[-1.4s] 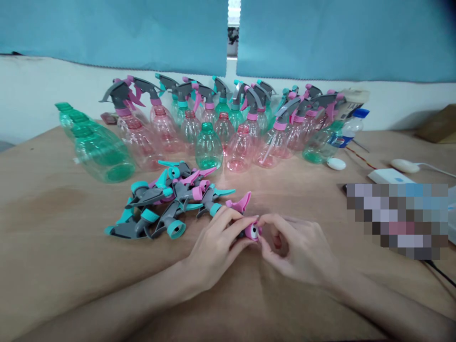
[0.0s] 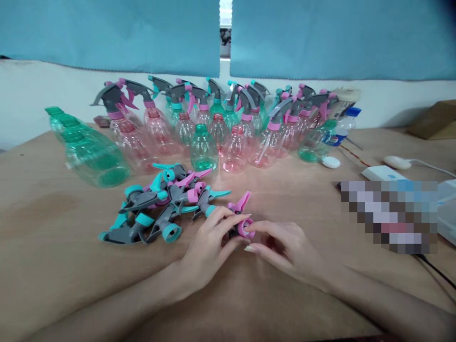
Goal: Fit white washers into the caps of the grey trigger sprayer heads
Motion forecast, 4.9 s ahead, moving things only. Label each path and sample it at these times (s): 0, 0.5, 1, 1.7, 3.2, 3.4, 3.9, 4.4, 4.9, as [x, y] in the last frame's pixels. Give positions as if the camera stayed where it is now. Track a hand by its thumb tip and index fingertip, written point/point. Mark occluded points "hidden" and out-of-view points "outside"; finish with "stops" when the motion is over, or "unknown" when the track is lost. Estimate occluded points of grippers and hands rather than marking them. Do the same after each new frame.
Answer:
grey and pink trigger sprayer head: [240, 221] [241, 219] [250, 219] [302, 185] [313, 185] stops
grey and teal trigger sprayer head: [204, 201] [204, 201] [204, 201] [217, 197] [234, 217] [241, 223] [241, 226] [233, 224] [233, 224]
white washer: hidden hidden hidden hidden [237, 223] [243, 230] [245, 230] [237, 228] [238, 228]
left hand: [243, 234]/[252, 220] [246, 233]/[250, 216] [240, 228]/[250, 219] [228, 218]/[232, 207] [236, 228]/[239, 217] [244, 234]/[248, 221] [245, 238]/[250, 222] [238, 235]/[243, 221] [233, 233]/[243, 220]
right hand: [250, 247]/[246, 235] [251, 248]/[248, 236] [257, 230]/[250, 223] [306, 189]/[299, 189] [255, 234]/[260, 210] [252, 249]/[259, 218] [246, 249]/[247, 233] [244, 244]/[241, 228] [246, 242]/[240, 226]

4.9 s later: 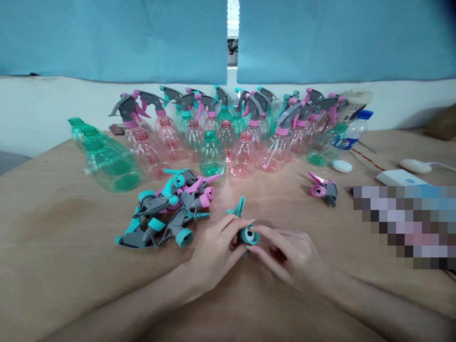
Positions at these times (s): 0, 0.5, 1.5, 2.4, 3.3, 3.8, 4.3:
grey and teal trigger sprayer head: [244, 230] [243, 227] [247, 227] [250, 229] [254, 231] stops
white washer: [249, 234] [247, 231] [250, 231] [252, 235] [255, 239] [256, 240] [256, 243]
left hand: [244, 239]/[254, 226] [248, 239]/[253, 224] [248, 239]/[260, 217] [249, 243]/[265, 214] [247, 246]/[270, 223] [247, 245]/[270, 229] [252, 247]/[270, 232]
right hand: [258, 249]/[251, 232] [254, 255]/[246, 227] [256, 246]/[253, 230] [254, 253]/[248, 237] [254, 251]/[252, 243] [255, 251]/[251, 244] [258, 251]/[257, 254]

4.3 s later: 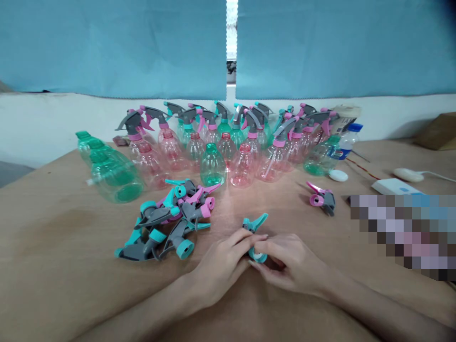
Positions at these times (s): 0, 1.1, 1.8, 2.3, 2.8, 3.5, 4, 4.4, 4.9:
grey and teal trigger sprayer head: [255, 241] [252, 237] [250, 236] [241, 231] [240, 232] [243, 238] stops
white washer: [258, 254] hidden [262, 252] [265, 227] [271, 215] [269, 218] [266, 224] stops
left hand: [253, 258]/[272, 242] [256, 256]/[263, 248] [255, 257]/[264, 246] [250, 247]/[254, 232] [246, 247]/[251, 235] [256, 257]/[255, 239] [257, 260]/[257, 244] [250, 256]/[260, 241] [249, 253]/[262, 233]
right hand: [260, 262]/[259, 266] [250, 261]/[259, 258] [251, 261]/[261, 261] [265, 232]/[265, 229] [272, 217]/[265, 218] [272, 219]/[264, 220] [269, 224]/[264, 226] stops

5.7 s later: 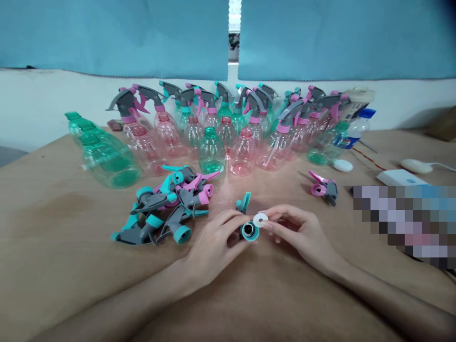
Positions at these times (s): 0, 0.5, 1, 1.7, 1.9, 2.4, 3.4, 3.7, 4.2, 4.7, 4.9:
white washer: [261, 219] [258, 227] [251, 231] [250, 233] [251, 235] [255, 236] [254, 232] [252, 230] [246, 223] [249, 229] [249, 229]
left hand: [249, 239]/[257, 226] [249, 239]/[259, 216] [251, 239]/[260, 218] [246, 237]/[259, 214] [248, 238]/[254, 223] [253, 240]/[257, 231] [256, 242]/[257, 225] [253, 238]/[253, 222] [246, 230]/[252, 214] [251, 234]/[255, 220] [251, 233]/[255, 220]
right hand: [265, 226]/[262, 220] [269, 233]/[261, 232] [265, 238]/[257, 236] [262, 239]/[256, 233] [260, 240]/[257, 241] [259, 240]/[253, 235] [261, 235]/[259, 234] [261, 243]/[253, 238] [258, 259]/[246, 233] [262, 253]/[257, 240] [256, 258]/[252, 238]

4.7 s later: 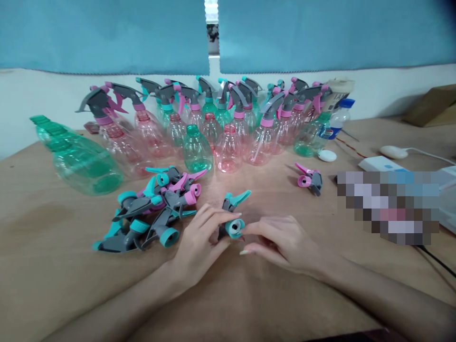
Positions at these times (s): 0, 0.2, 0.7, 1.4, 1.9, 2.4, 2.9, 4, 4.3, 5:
grey and teal trigger sprayer head: [231, 222] [230, 222] [227, 216] [249, 226] [346, 204] [317, 199] [323, 200] stops
grey and teal trigger sprayer head: [136, 205] [136, 205] [136, 205] [136, 205] [136, 205] [136, 205] [136, 205] [167, 234] [234, 231] [231, 210]
white washer: [235, 227] [235, 227] [231, 221] [257, 228] [342, 204] hidden hidden hidden hidden hidden
white washer: hidden hidden hidden hidden hidden hidden hidden [168, 237] [237, 239] [236, 214]
left hand: [237, 232]/[241, 218] [237, 231]/[241, 218] [230, 227]/[236, 215] [250, 255]/[251, 230] [242, 236]/[245, 223] [196, 233]/[204, 226] [126, 241]/[130, 234] [171, 241]/[170, 223] [237, 243]/[243, 235] [237, 217]/[237, 215]
right hand: [246, 250]/[243, 238] [242, 256]/[238, 236] [235, 284]/[226, 232] [253, 238]/[249, 217] [336, 212]/[333, 199] [317, 207]/[318, 197] [213, 231]/[209, 216] [193, 222]/[178, 202] [252, 213]/[239, 210] [246, 239]/[241, 222]

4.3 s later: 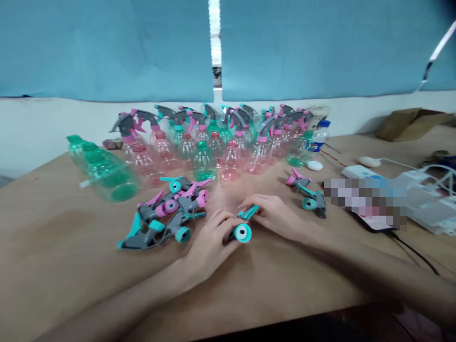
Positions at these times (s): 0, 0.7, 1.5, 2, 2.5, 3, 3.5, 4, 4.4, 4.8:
grey and teal trigger sprayer head: [240, 227] [236, 210] [238, 211] [244, 213] [248, 218] [248, 220] [247, 217] [245, 215] stops
white washer: [243, 233] [241, 214] [244, 214] [248, 217] [252, 223] [253, 222] [253, 221] [263, 210] [262, 208] [263, 212]
left hand: [243, 236]/[248, 229] [242, 216]/[242, 214] [247, 222]/[248, 208] [251, 224]/[253, 212] [252, 229]/[252, 223] [250, 231]/[254, 223] [256, 232]/[256, 220] [255, 229]/[255, 216] [251, 225]/[253, 213] [253, 224]/[253, 209]
right hand: [254, 212]/[243, 209] [250, 233]/[246, 220] [251, 235]/[244, 214] [252, 235]/[249, 216] [250, 235]/[252, 226] [249, 235]/[255, 231] [252, 224]/[261, 233] [262, 215]/[268, 214] [267, 206]/[261, 211] [264, 211]/[257, 209]

